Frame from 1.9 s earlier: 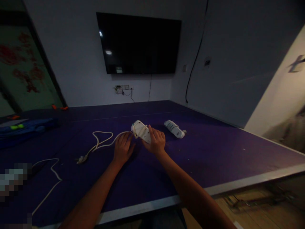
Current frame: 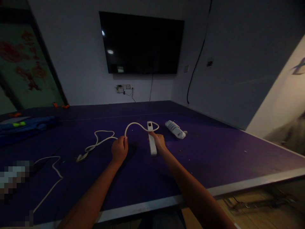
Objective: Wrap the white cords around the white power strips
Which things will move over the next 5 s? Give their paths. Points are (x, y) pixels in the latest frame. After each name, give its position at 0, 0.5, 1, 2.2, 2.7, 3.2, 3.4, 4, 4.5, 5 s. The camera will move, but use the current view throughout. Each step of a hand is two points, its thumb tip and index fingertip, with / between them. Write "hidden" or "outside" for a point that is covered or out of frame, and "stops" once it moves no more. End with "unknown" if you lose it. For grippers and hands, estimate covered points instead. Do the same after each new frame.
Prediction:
white power strip with long white cord: (152, 138) (144, 143) (142, 144) (138, 152) (138, 153) (138, 155) stops
left hand: (126, 139)/(127, 139) (127, 139)/(127, 139) (128, 141)/(129, 141) (130, 141)/(131, 141) (130, 142)/(131, 141) (131, 142)/(131, 141) (131, 142)/(131, 141) (132, 142)/(132, 141) (128, 144)/(128, 145) (105, 125)/(89, 131)

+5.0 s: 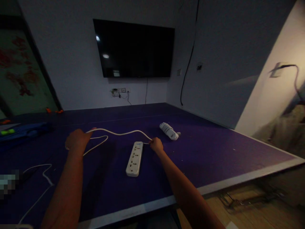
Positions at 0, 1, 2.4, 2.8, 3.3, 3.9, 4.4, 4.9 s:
left hand: (98, 129)/(82, 137) (122, 113)/(124, 98) (131, 125)/(131, 127) (111, 104)/(112, 107) (110, 103)/(106, 97) (142, 121)/(145, 119) (143, 122)/(146, 120) (149, 127)/(152, 128)
right hand: (150, 144)/(150, 144) (133, 121)/(134, 110) (159, 99)/(155, 105) (126, 114)/(128, 110) (127, 110)/(128, 120) (148, 102)/(147, 111) (146, 107)/(146, 110) (153, 108)/(155, 109)

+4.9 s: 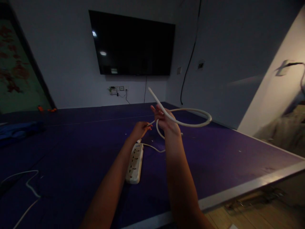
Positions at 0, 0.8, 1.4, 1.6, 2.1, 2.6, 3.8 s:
white power strip with long white cord: (135, 163) (137, 165) (136, 164) (136, 164) (135, 166) (115, 177) (115, 174)
right hand: (155, 106)/(157, 107) (169, 102)/(172, 98) (198, 93)/(197, 90) (197, 92)/(194, 90) (193, 92)/(187, 90) (177, 99)/(169, 102) (210, 101)/(200, 100)

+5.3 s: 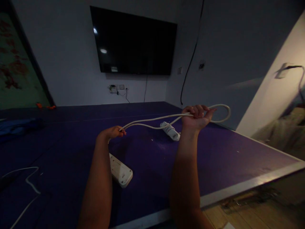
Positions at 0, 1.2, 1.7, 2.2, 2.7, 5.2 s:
white power strip with long white cord: (119, 170) (118, 172) (115, 174) (117, 174) (125, 177) (136, 168)
left hand: (122, 136)/(125, 136) (123, 109)/(119, 109) (107, 104)/(101, 108) (109, 105)/(106, 108) (118, 103)/(113, 106) (134, 107)/(136, 110)
right hand: (217, 105)/(207, 112) (181, 99)/(177, 99) (169, 105)/(172, 104) (136, 134)/(133, 130) (138, 110)/(134, 117) (146, 103)/(135, 116)

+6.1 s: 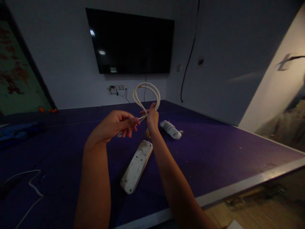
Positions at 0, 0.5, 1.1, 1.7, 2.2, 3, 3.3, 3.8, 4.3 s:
white power strip with long white cord: (137, 166) (136, 165) (134, 166) (135, 168) (134, 168) (134, 172) (133, 175) (132, 174) (132, 172)
left hand: (141, 120)/(138, 126) (137, 110)/(137, 119) (125, 114)/(121, 110) (127, 117)/(119, 106) (123, 115)/(120, 106) (125, 119)/(127, 112) (124, 121)/(128, 116) (124, 120)/(125, 118) (122, 111)/(119, 103)
right hand: (155, 102)/(140, 112) (157, 103)/(141, 109) (137, 104)/(128, 112) (130, 111)/(125, 118) (129, 112)/(124, 121) (132, 111)/(127, 115) (134, 111)/(127, 118) (132, 112)/(126, 119) (136, 111)/(128, 117)

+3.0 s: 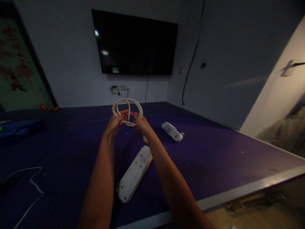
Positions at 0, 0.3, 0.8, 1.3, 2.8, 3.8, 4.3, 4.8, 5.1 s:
white power strip with long white cord: (135, 172) (134, 175) (133, 175) (133, 173) (127, 175) (133, 171) (132, 170) (135, 157) (138, 154)
left hand: (127, 119)/(130, 112) (127, 121)/(130, 116) (127, 120)/(127, 118) (125, 112)/(122, 103) (81, 100)/(75, 99) (103, 106)/(92, 100) (128, 117)/(123, 113) (140, 140)/(136, 133) (148, 148)/(144, 143)
right hand: (134, 112)/(129, 115) (136, 111)/(129, 118) (135, 113)/(128, 119) (138, 111)/(130, 117) (138, 116)/(129, 128) (148, 112)/(143, 119) (151, 109)/(147, 114) (154, 103)/(150, 106) (158, 100)/(155, 102)

